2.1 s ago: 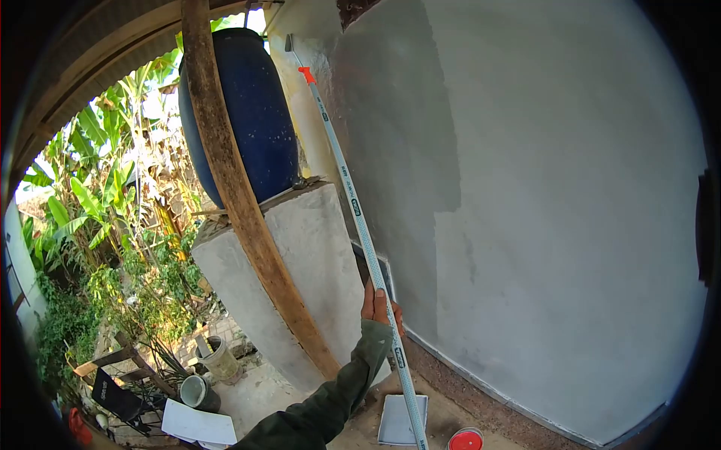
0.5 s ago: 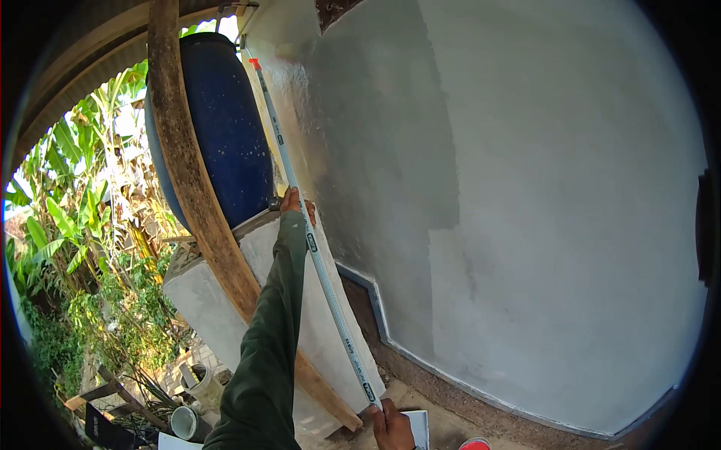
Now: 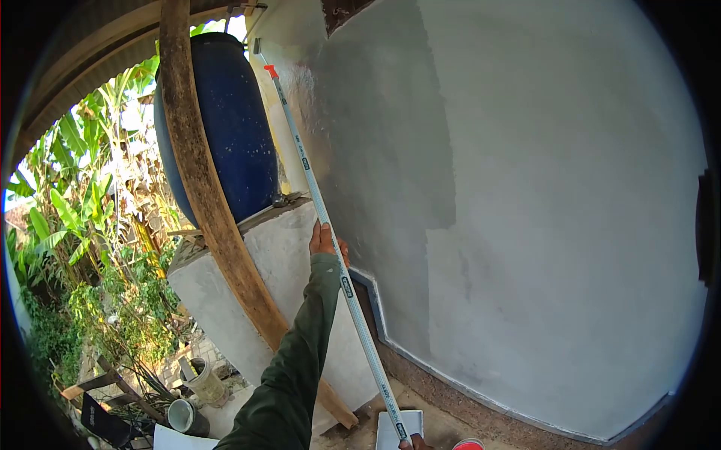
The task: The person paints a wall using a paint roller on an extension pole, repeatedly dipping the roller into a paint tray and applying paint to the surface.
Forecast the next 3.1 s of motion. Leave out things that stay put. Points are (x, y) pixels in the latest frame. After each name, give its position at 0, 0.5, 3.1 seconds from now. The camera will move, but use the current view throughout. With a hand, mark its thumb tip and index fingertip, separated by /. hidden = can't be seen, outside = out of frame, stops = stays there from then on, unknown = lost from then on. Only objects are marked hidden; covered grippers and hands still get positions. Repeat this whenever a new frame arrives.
paint roller on light blue extension pole: (323, 219) (308, 215) hidden
left hand: (324, 220)/(320, 214) (295, 172)/(300, 169) unknown
right hand: (404, 445)/(404, 440) (371, 388)/(375, 386) unknown

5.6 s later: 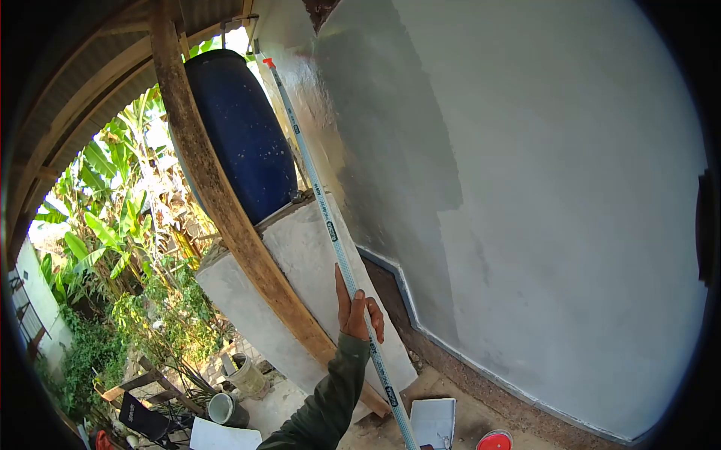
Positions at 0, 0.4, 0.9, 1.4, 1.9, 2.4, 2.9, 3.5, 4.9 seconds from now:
paint roller on light blue extension pole: (335, 236) (330, 229) (323, 210) (330, 215) (334, 217) (333, 219) (336, 217) (348, 226) (380, 241)
left hand: (355, 285)/(336, 264) (339, 245)/(324, 228) (328, 211)/(314, 196) (340, 225)/(324, 209) (344, 223)/(327, 208) (345, 225)/(327, 209) (347, 221)/(329, 206) (361, 229)/(339, 214) (410, 273)/(378, 250)
right hand: outside (400, 420)/(403, 410) (387, 387)/(390, 380) (400, 402)/(402, 391) (409, 405)/(407, 398) (412, 410)/(411, 406) (421, 412)/(418, 406) (437, 423)/(432, 422) outside

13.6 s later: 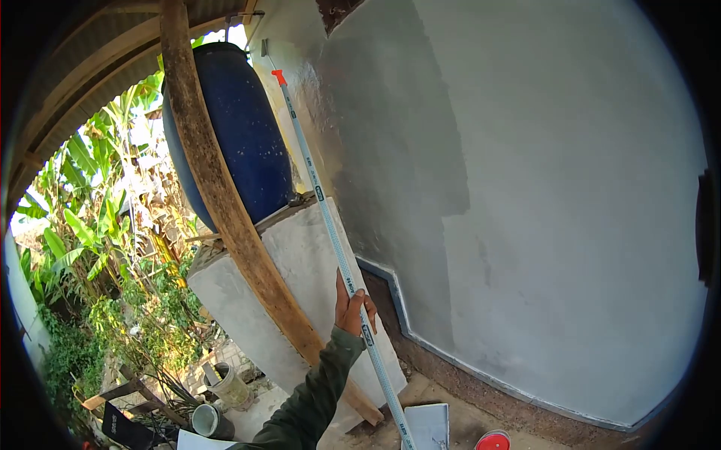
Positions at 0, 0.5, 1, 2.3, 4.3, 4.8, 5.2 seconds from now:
paint roller on light blue extension pole: hidden hidden (295, 217) (315, 204) hidden hidden hidden

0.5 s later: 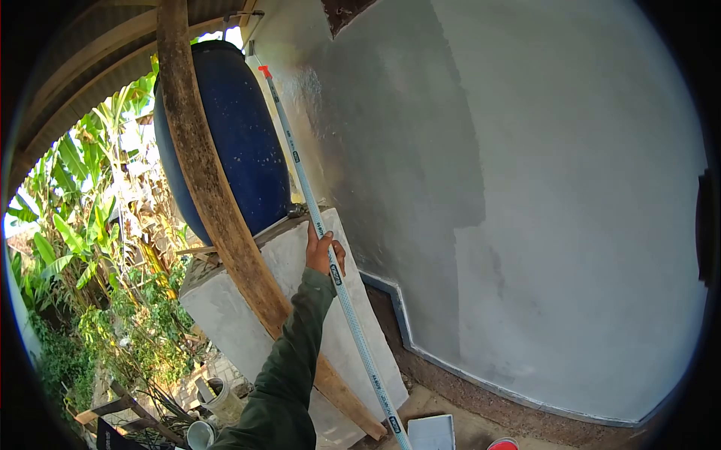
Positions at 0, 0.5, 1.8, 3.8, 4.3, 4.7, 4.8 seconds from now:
paint roller on light blue extension pole: hidden (303, 231) (326, 216) hidden hidden hidden (410, 342)

